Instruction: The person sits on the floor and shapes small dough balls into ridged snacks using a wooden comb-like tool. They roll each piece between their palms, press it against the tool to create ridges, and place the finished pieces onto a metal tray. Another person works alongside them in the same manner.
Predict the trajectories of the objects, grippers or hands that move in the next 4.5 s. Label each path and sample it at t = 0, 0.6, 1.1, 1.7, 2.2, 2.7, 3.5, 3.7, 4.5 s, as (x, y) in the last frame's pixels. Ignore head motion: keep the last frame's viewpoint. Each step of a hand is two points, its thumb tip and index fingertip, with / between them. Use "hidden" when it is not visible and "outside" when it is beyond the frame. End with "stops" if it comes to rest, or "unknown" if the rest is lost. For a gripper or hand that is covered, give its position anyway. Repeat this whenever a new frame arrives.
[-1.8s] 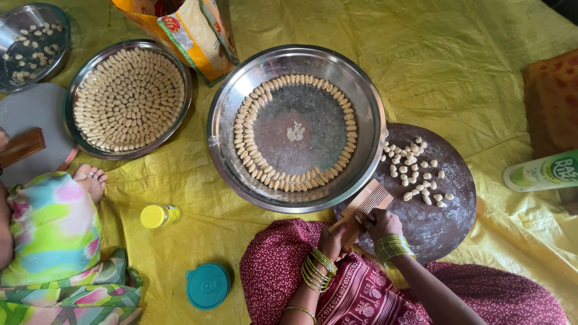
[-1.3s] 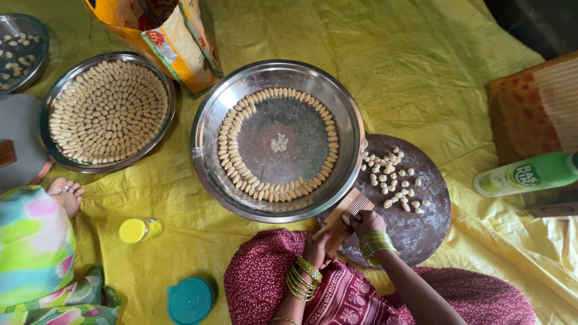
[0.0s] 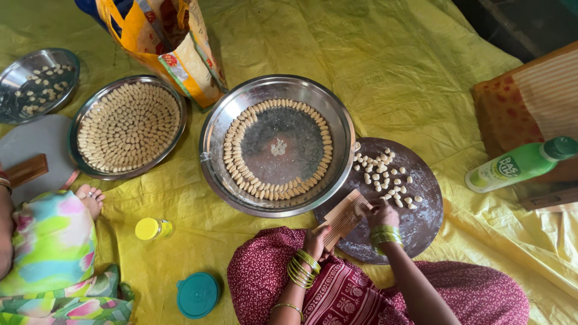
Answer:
wooden comb: (343, 218) (344, 213) (340, 213) (334, 213) stops
small dough piece: (359, 210) (402, 231) stops
small dough piece: hidden hidden (427, 210) (437, 221) (438, 214) stops
right hand: (361, 204)/(370, 203) (431, 208)/(435, 214) (415, 204)/(416, 196) (438, 219)/(436, 212) (441, 215)/(434, 209) stops

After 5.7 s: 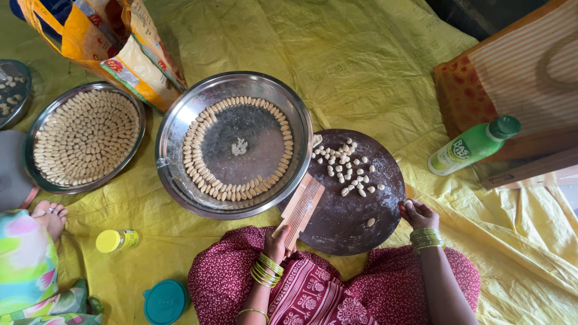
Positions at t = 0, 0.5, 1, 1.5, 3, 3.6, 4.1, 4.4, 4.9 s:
small dough piece: (407, 204) (409, 200) (410, 203) hidden hidden (394, 206) hidden hidden hidden
right hand: (410, 203)/(409, 200) (408, 204)/(407, 196) (413, 203)/(411, 199) (410, 204)/(412, 196) (397, 204)/(396, 200) (395, 212)/(393, 200) (393, 208)/(391, 203) (368, 214)/(367, 205) (313, 207)/(317, 206)

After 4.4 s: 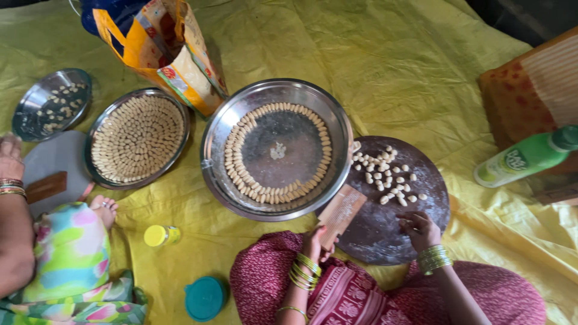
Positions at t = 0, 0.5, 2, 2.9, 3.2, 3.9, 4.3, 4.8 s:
small dough piece: hidden hidden hidden (345, 218) (347, 217) (357, 213) (380, 210) (384, 218)
right hand: (400, 222)/(400, 214) (343, 213)/(347, 211) (339, 223)/(349, 231) (347, 215)/(356, 220) (352, 218)/(357, 217) (344, 215)/(360, 210) (401, 205)/(407, 209) (380, 219)/(386, 214)

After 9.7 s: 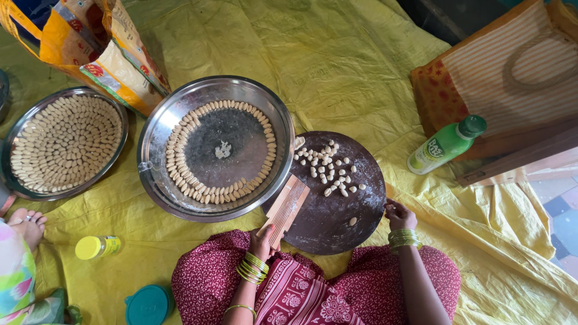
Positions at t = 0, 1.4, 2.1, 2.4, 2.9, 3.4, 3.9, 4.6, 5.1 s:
left hand: (273, 224)/(279, 233) (272, 223)/(279, 233) (271, 223)/(278, 233) (272, 224)/(279, 233) (272, 224)/(278, 231) (274, 224)/(282, 234) (277, 225)/(284, 232) stops
right hand: (387, 206)/(388, 200) (389, 205)/(391, 198) (389, 203)/(391, 198) (391, 204)/(391, 198) (388, 204)/(390, 200) (393, 205)/(392, 199) (385, 211)/(383, 204) (308, 209)/(307, 204) (296, 211)/(297, 213)

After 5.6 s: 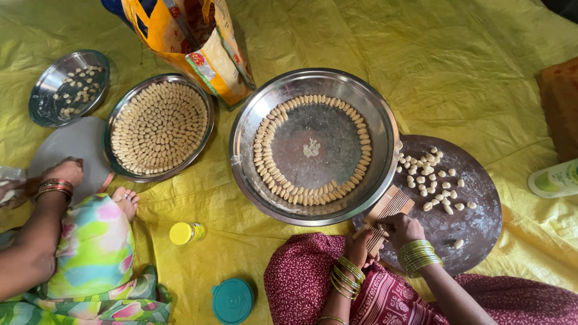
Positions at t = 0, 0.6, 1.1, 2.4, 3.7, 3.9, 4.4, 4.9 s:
wooden comb: (386, 215) (385, 213) (386, 211) (379, 217) (382, 209) (383, 211) (377, 211) (372, 216)
small dough piece: hidden hidden hidden (380, 216) (487, 198) (490, 201) (497, 209) (493, 219)
left hand: (369, 229)/(378, 239) (365, 226)/(370, 229) (365, 226)/(371, 233) (361, 226)/(371, 232) (368, 228)/(370, 237) (369, 229)/(368, 237) (363, 229)/(367, 238) (352, 231)/(364, 245)
right hand: (384, 224)/(379, 223) (375, 230)/(388, 229) (378, 223)/(390, 227) (384, 217)/(387, 215) (479, 195)/(482, 187) (459, 181)/(460, 170) (497, 212)/(495, 200) (502, 224)/(493, 214)

